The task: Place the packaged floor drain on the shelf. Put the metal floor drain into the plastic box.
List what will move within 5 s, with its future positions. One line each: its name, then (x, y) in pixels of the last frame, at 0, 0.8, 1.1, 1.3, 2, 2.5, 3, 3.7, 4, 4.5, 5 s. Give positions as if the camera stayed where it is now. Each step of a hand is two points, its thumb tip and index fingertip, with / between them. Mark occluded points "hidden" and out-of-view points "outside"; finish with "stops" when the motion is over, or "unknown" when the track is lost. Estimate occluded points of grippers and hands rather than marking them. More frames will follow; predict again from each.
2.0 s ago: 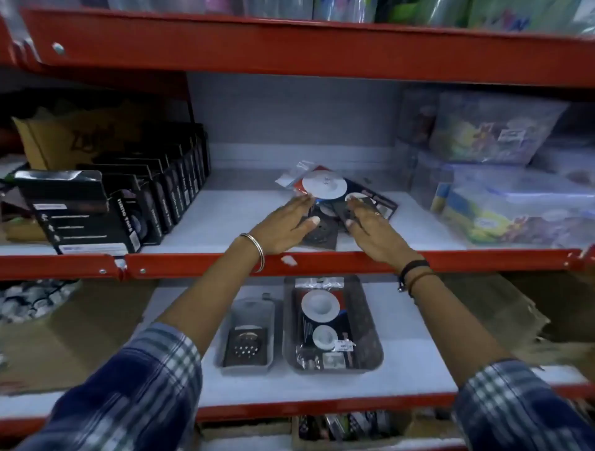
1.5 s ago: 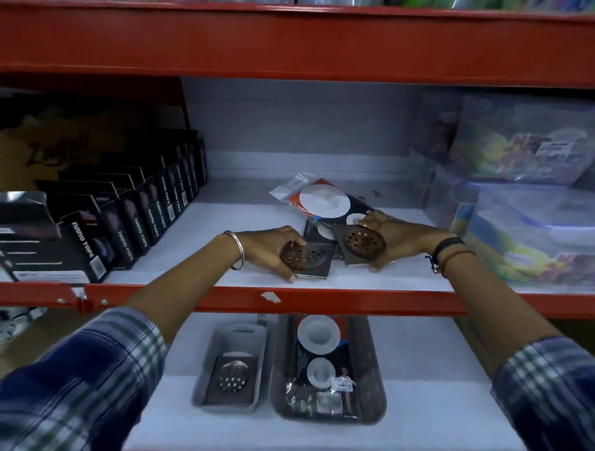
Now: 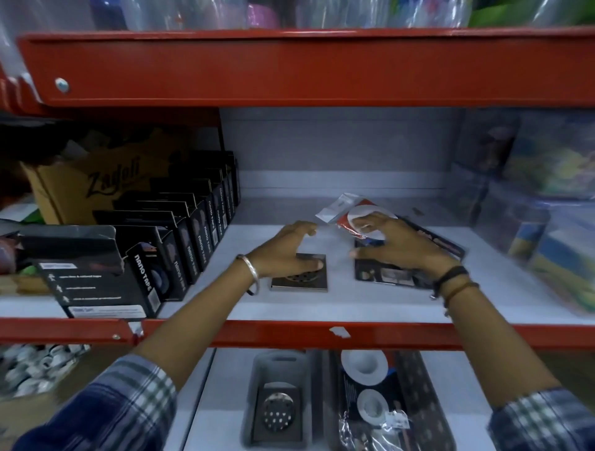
square metal floor drain: hidden hidden hidden hidden hidden hidden (266, 293) (266, 293) (266, 293) (266, 293) (297, 271)
square metal floor drain: (300, 272) (303, 272) (303, 272) (303, 272) (303, 272) (298, 271) (297, 291) (272, 398) (273, 403) (267, 419) (267, 419)
packaged floor drain on black and red card: (390, 238) (394, 245) (397, 251) (402, 265) stops
left hand: (324, 263)/(319, 225) (371, 243)/(359, 236) (371, 253)/(361, 247) (375, 266)/(367, 266) (293, 267)/(272, 234) (244, 294)/(232, 251) (242, 297)/(232, 254) (241, 298)/(230, 255) stops
right hand: (348, 255)/(350, 221) (424, 257)/(429, 261) (421, 264)/(428, 261) (427, 276)/(436, 273) (341, 277)/(351, 249) (295, 291)/(300, 251) (294, 328)/(298, 262) (273, 430)/(276, 379) (269, 428)/(278, 386) (292, 323)/(288, 298) (289, 291)/(293, 253)

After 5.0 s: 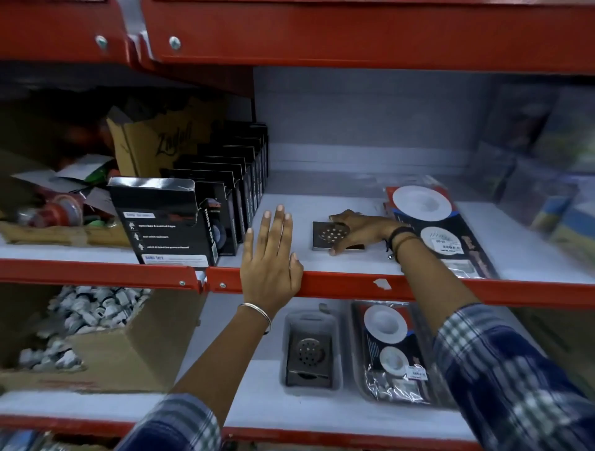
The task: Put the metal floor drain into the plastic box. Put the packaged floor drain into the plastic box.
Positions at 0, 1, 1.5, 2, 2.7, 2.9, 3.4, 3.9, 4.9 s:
square metal floor drain: (335, 235) (310, 342) (310, 355) (315, 360) stops
packaged floor drain on black and red card: (434, 231) (434, 231) (434, 231) (434, 231) (434, 231) (446, 214) (464, 363) (425, 428) (441, 380)
packaged floor drain on black and red card: hidden hidden hidden hidden hidden (486, 275) (486, 275) (486, 275) (448, 240)
left hand: (291, 255)/(283, 215) (291, 250)/(281, 215) (292, 250)/(284, 216) (349, 244)/(331, 201) (429, 244)/(397, 223) (430, 234)/(397, 206) (428, 413)/(425, 396) outside (412, 256)/(391, 235)
right hand: (331, 251)/(331, 219) (303, 367)/(302, 323) (302, 359)/(307, 328) (410, 310)/(398, 286) (463, 238)/(469, 247) (485, 217)/(488, 216) (527, 420)/(520, 377) outside/(475, 447) (471, 250)/(489, 241)

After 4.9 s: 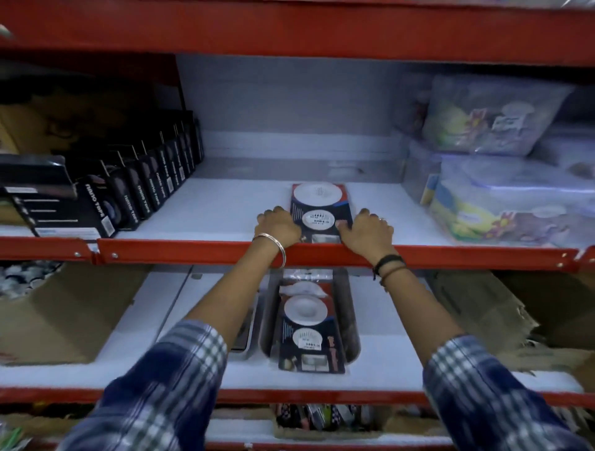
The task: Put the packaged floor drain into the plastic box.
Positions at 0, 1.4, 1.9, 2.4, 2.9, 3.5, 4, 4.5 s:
square metal floor drain: (244, 333) (244, 333) (244, 333) (228, 330) stops
packaged floor drain on black and red card: (319, 212) (311, 328) (310, 321) (313, 323) (313, 323) (311, 322) (307, 305) (302, 313)
left hand: (289, 227)/(277, 210) (282, 356)/(284, 355) (244, 336)/(246, 336) (213, 345)/(218, 308) (222, 347)/(228, 308) (279, 322)/(277, 323) (295, 332)/(287, 315) (235, 371)/(229, 339)
right hand: (342, 220)/(364, 213) (331, 347)/(343, 341) (299, 330)/(305, 311) (233, 344)/(234, 312) (232, 344)/(234, 311) (322, 322)/(335, 311) (326, 323)/(332, 308) (295, 360)/(304, 375)

